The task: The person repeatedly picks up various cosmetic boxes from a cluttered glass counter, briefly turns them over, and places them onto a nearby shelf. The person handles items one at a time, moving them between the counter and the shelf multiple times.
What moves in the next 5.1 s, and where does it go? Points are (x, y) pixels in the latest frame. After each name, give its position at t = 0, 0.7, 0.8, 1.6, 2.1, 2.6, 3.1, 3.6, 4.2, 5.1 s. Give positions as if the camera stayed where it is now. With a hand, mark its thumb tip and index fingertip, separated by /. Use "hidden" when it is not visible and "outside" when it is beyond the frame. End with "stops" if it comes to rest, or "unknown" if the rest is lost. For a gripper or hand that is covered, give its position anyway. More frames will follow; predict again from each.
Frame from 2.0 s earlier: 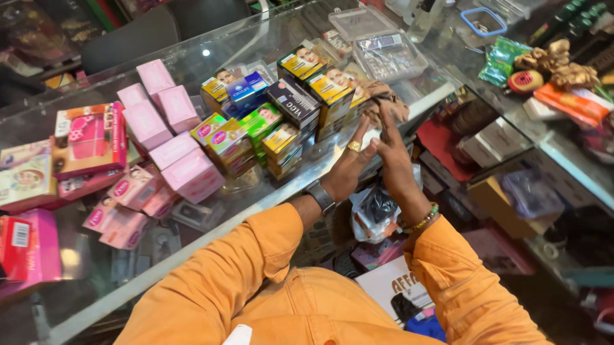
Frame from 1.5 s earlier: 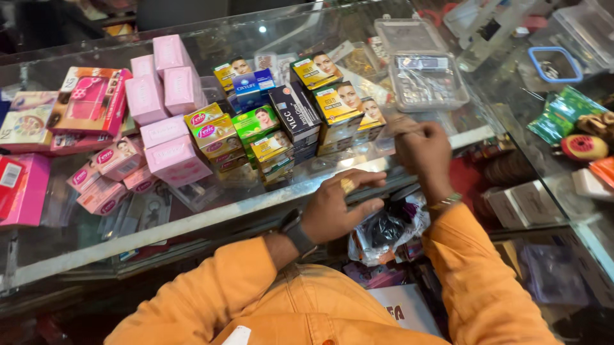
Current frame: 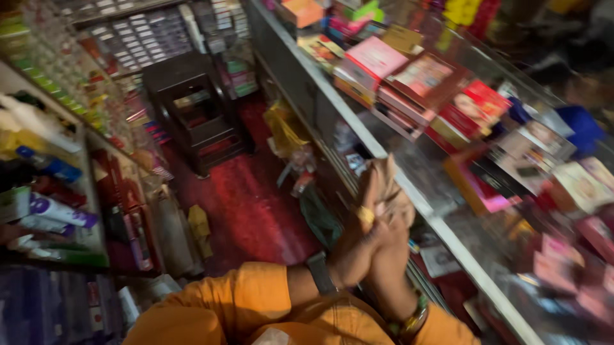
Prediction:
tan cloth rag: (391, 195) (398, 224) (386, 201) (440, 21) hidden hidden hidden hidden hidden hidden
white and pink 6+ box stacked with green box: (365, 11) (365, 11) (365, 11) (365, 11) (365, 11) (365, 11) (365, 11) (365, 11) (364, 42) (399, 88)
left hand: (376, 223)/(372, 165) (363, 197)/(360, 159) (356, 184)/(355, 150) (360, 57)/(367, 29) (363, 98)/(380, 40) (341, 120)/(353, 91) (335, 139)/(345, 113) (330, 132)/(330, 116) (375, 78)/(368, 76) (357, 82)/(368, 53)
right hand: (379, 209)/(374, 187) (367, 238)/(356, 204) (360, 224)/(356, 196) (468, 20)/(489, 10) (361, 126)/(404, 78) (355, 146)/(368, 136) (340, 145)/(360, 136) (338, 148)/(359, 142) (370, 118)/(386, 111) (421, 140)/(432, 134)

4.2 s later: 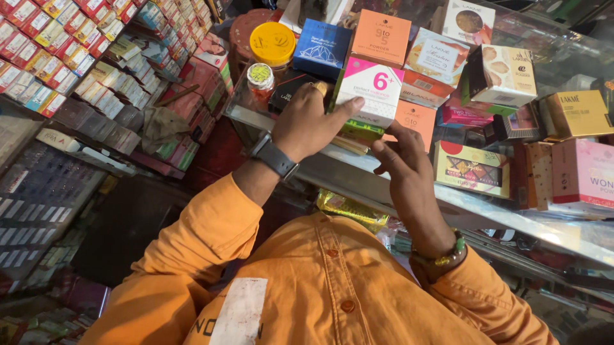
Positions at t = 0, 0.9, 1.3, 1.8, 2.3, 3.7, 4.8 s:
white and pink 6+ box stacked with green box: (367, 98) (432, 120) (353, 85) (358, 88) (318, 85) (420, 103) (420, 103)
black Lakme 9 to 5 box stack: (291, 93) (291, 93) (291, 93) (291, 93) (291, 93) (269, 100) (373, 107)
left hand: (355, 100)/(331, 95) (347, 118)/(333, 83) (338, 97)/(332, 91) (342, 96)/(341, 82) (298, 103)/(299, 92) (292, 133)/(254, 104) (346, 157)/(317, 111)
right hand: (380, 143)/(381, 122) (449, 138)/(441, 119) (373, 114)/(364, 104) (366, 143)/(364, 115) (319, 172)/(351, 108) (300, 175)/(305, 139) (338, 187)/(341, 182)

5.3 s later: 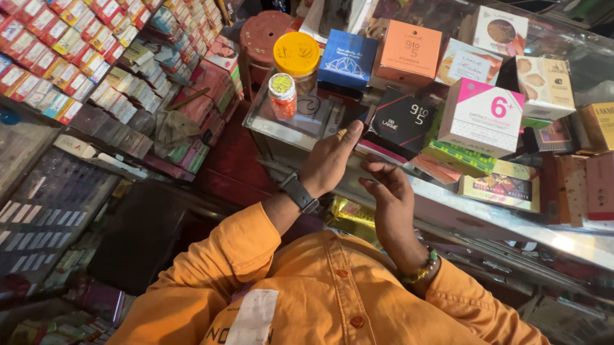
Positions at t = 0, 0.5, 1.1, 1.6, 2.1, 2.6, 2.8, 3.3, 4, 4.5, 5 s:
blue Lakme box stacked with black and red boxes: (347, 60) (347, 60) (345, 67) (342, 107) (315, 135) (157, 318) outside hidden hidden hidden hidden
left hand: (355, 124)/(363, 146) (347, 113)/(337, 97) (336, 121)/(326, 109) (310, 127)/(304, 124) (298, 143)/(298, 145) (177, 313)/(137, 281) outside unknown
right hand: (370, 182)/(371, 167) (347, 159)/(359, 130) (341, 131)/(361, 105) (347, 166)/(367, 136) (336, 183)/(334, 165) (192, 299)/(180, 272) outside unknown

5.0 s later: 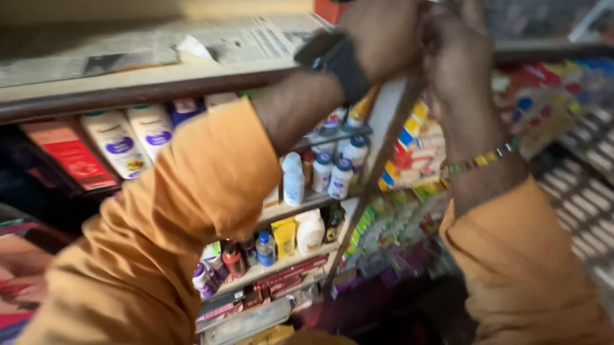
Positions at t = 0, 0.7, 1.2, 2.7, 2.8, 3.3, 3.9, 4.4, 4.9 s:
left hand: (430, 18)/(427, 9) outside unknown
right hand: (431, 16)/outside outside unknown

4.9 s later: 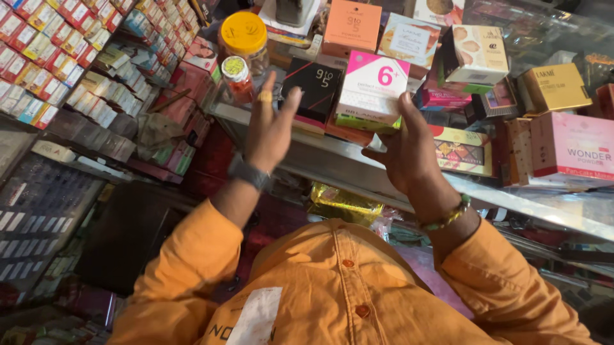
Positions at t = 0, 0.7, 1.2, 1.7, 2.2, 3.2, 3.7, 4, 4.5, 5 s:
white and pink 6+ box stacked with green box: (372, 91) (337, 57) (337, 57) (337, 57) (337, 57) (337, 57) (337, 57) (337, 57) (337, 57) hidden
black Lakme 9 to 5 box stack: (311, 89) (285, 50) (285, 50) (285, 50) (285, 50) (285, 50) (285, 50) (285, 50) hidden hidden
white and orange Lakme box stack: (409, 41) (409, 41) (409, 41) (415, 27) (424, 27) (404, 87) (397, 118) (333, 195) outside hidden
peach Lakme 9 to 5 box: (349, 131) (326, 104) (326, 104) (326, 104) (326, 104) (326, 104) (326, 104) (326, 104) hidden hidden
left hand: (298, 91)/(276, 67) (322, 139)/(280, 95) (378, 118)/(374, 93) (381, 110)/(369, 85) (385, 107)/(372, 90) (341, 105)/(347, 107) (346, 131)/(357, 134) (319, 195)/(316, 158) outside unknown
right hand: (407, 101)/(382, 96) (360, 113)/(354, 96) (388, 108)/(402, 91) (389, 103)/(401, 87) (393, 102)/(403, 87) (392, 148)/(387, 141) (396, 162)/(381, 159) (370, 195)/(349, 173) outside unknown

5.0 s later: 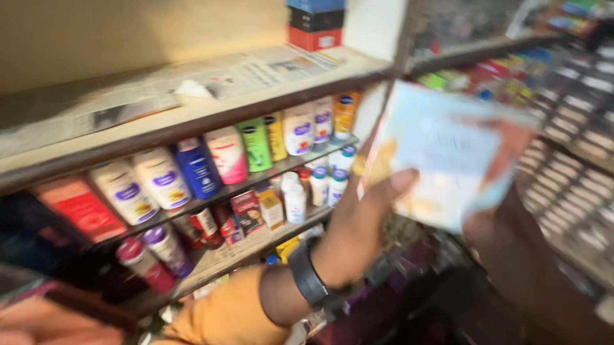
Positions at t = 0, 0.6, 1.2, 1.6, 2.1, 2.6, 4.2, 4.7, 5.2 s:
white and orange Lakme box stack: (446, 158) (289, 8) (287, 7) (302, 9) (292, 8) (282, 9) hidden hidden (264, 38)
small blue Lakme box: (441, 211) (291, 47) (281, 51) (291, 53) (285, 43) (272, 47) (272, 47) (297, 56) (300, 58)
left hand: (401, 175)/(402, 129) outside/(267, 14) (292, 23)/(271, 17) (287, 32)/(265, 18) (277, 21)/(264, 16) (279, 7)/(272, 9) unknown
right hand: (460, 184)/(455, 137) outside/(290, 14) (288, 20)/(296, 10) (305, 38)/(322, 3) (304, 16)/outside (292, 5)/outside (275, 46)/(288, 37) (293, 54)/(314, 27) (279, 16)/(289, 21)

